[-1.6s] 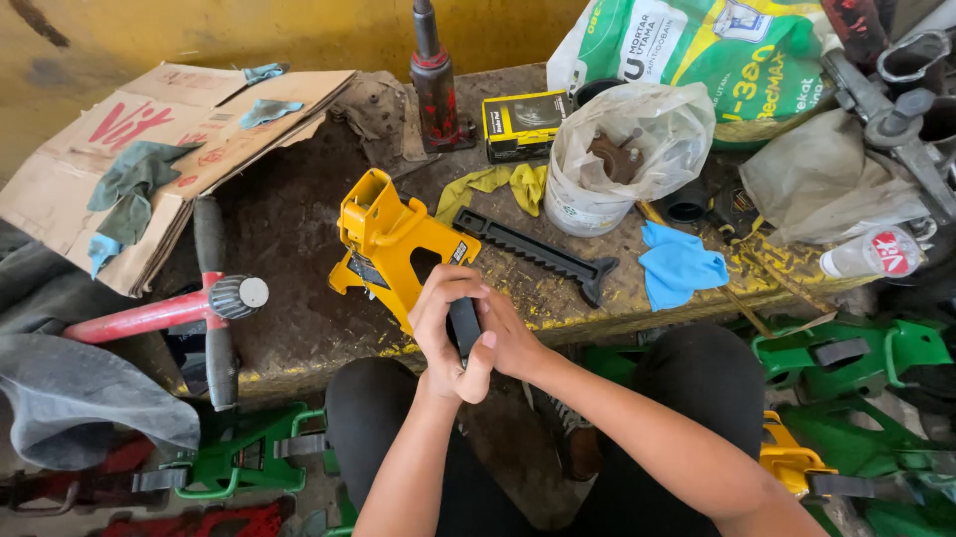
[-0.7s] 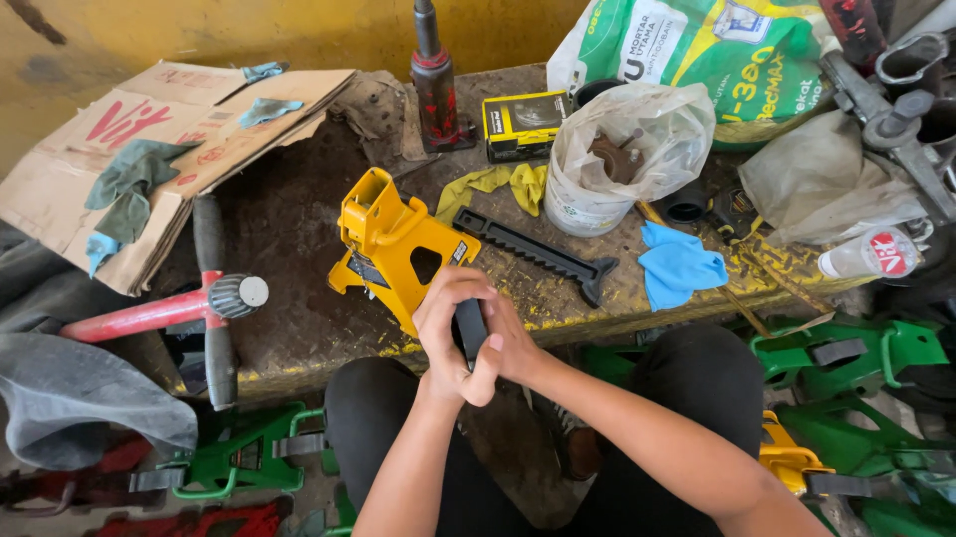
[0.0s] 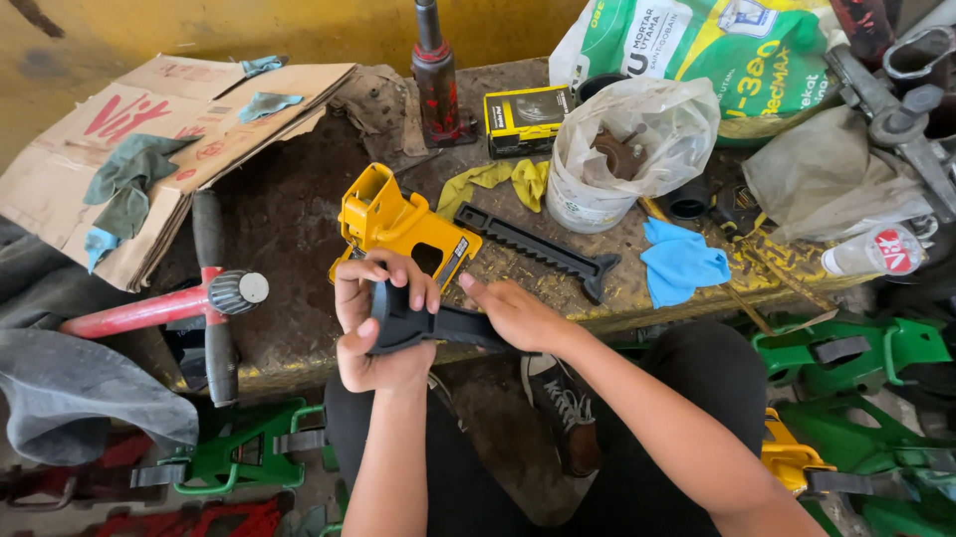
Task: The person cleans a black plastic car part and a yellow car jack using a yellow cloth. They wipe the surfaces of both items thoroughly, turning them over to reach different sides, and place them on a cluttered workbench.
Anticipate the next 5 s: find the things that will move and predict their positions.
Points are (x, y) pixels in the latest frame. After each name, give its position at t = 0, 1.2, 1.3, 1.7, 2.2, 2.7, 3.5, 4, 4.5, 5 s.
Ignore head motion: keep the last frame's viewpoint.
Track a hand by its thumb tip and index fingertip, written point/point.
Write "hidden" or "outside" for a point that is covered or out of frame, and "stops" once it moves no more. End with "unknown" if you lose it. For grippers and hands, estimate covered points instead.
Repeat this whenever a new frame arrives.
black toothed jack stand post: (441, 324) (416, 312) (419, 312) (409, 311) (406, 306) (431, 313) (452, 299) (464, 293) (481, 293) (459, 275)
yellow wiping cloth: hidden hidden hidden hidden (495, 294) (483, 293) (482, 336) (497, 321) (515, 324) (492, 315)
left hand: (367, 327)/(377, 279) (324, 318)/(324, 279) (332, 316)/(330, 277) (299, 335)/(301, 293) (357, 337)/(322, 302) (448, 342)/(391, 297) (483, 352)/(443, 282) (500, 343)/(456, 279) (511, 332)/(477, 264) (487, 307)/(460, 253)
right hand: (466, 275)/(479, 324) (474, 286)/(511, 314) (475, 288)/(514, 315) (492, 254)/(529, 305) (491, 262)/(515, 305) (488, 286)/(486, 276) (477, 345)/(466, 323) (490, 338)/(484, 318) (511, 343)/(495, 315) (522, 330)/(489, 297)

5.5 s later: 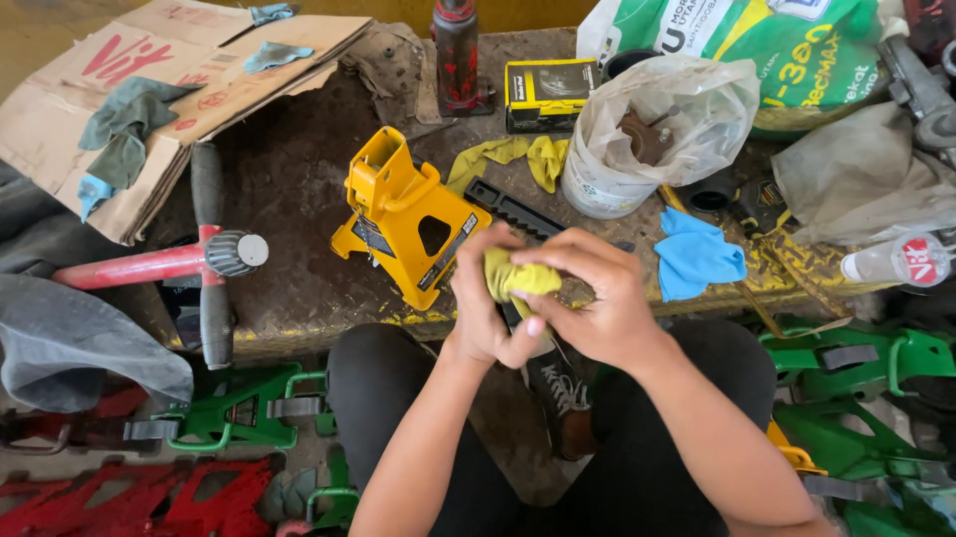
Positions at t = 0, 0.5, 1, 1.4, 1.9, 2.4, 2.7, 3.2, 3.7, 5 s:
black toothed jack stand post: (512, 315) (510, 303) (526, 314) (538, 307) (493, 259) (494, 250) (487, 250) (486, 249) (485, 249) (505, 239)
yellow wiping cloth: (518, 279) (523, 259) (542, 259) (547, 250) (518, 321) (530, 307) (537, 285) (520, 292) (524, 281) (559, 249)
left hand: (542, 315)/(498, 228) (550, 314)/(484, 205) (567, 319)/(489, 196) (575, 320)/(505, 196) (489, 291)/(495, 193) (505, 263)/(497, 202) (507, 251)/(488, 202) (498, 272)/(489, 203) (499, 259)/(486, 205) (520, 256)/(489, 208)
right hand: (527, 295)/(519, 258) (530, 276)/(521, 237) (534, 264)/(545, 241) (537, 246)/(530, 229) (496, 338)/(490, 291) (502, 314)/(520, 274) (530, 275)/(531, 254) (490, 302)/(518, 262) (493, 303)/(528, 262) (529, 247)/(555, 226)

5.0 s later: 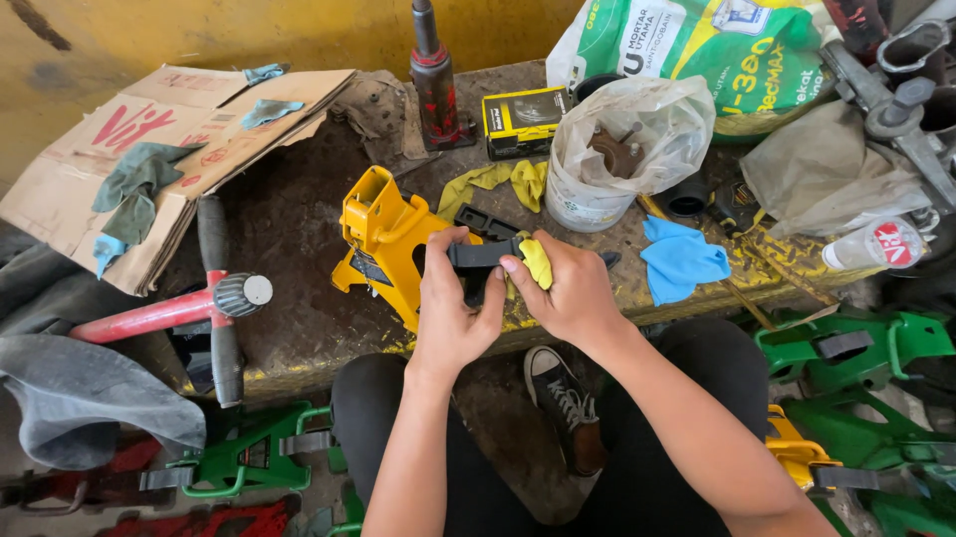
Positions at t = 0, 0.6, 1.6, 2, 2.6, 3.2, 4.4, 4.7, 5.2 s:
yellow wiping cloth: (532, 263) (534, 262) (535, 264) (535, 263) (535, 264) (534, 266) (507, 301) stops
right hand: (503, 263)/(527, 242) (505, 264)/(527, 238) (505, 263)/(525, 243) (506, 263)/(525, 246) (506, 265)/(522, 250) (506, 267)/(520, 250) (516, 263)/(499, 259) stops

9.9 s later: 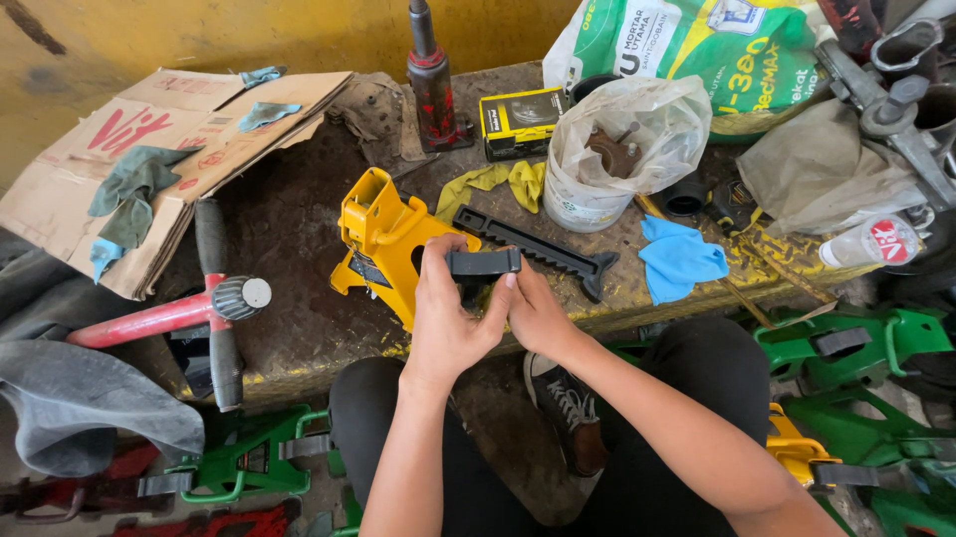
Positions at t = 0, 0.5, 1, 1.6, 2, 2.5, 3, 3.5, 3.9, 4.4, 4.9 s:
yellow wiping cloth: hidden hidden hidden hidden hidden hidden hidden hidden hidden (500, 312) (488, 296)
left hand: (509, 280)/(460, 237) (510, 278)/(462, 238) (510, 279)/(462, 237) (509, 279)/(461, 238) (509, 278)/(460, 238) (509, 278)/(460, 238) (508, 279)/(461, 238) (508, 278)/(461, 237) (508, 278)/(461, 237) (489, 265)/(459, 237) (522, 286)/(461, 239)

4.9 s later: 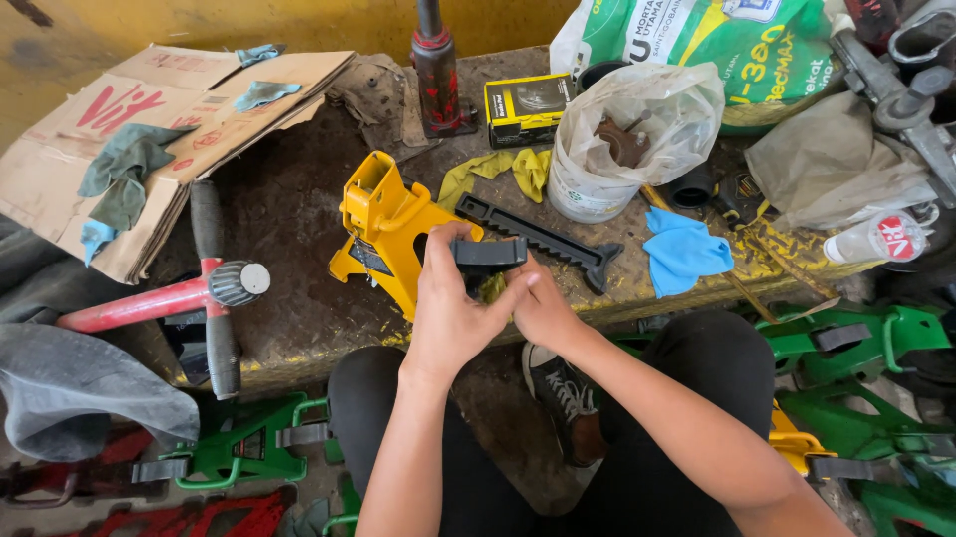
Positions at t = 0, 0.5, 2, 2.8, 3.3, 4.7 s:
yellow wiping cloth: (491, 286) (507, 308) stops
left hand: (529, 277)/(467, 227) (510, 262)/(466, 227) stops

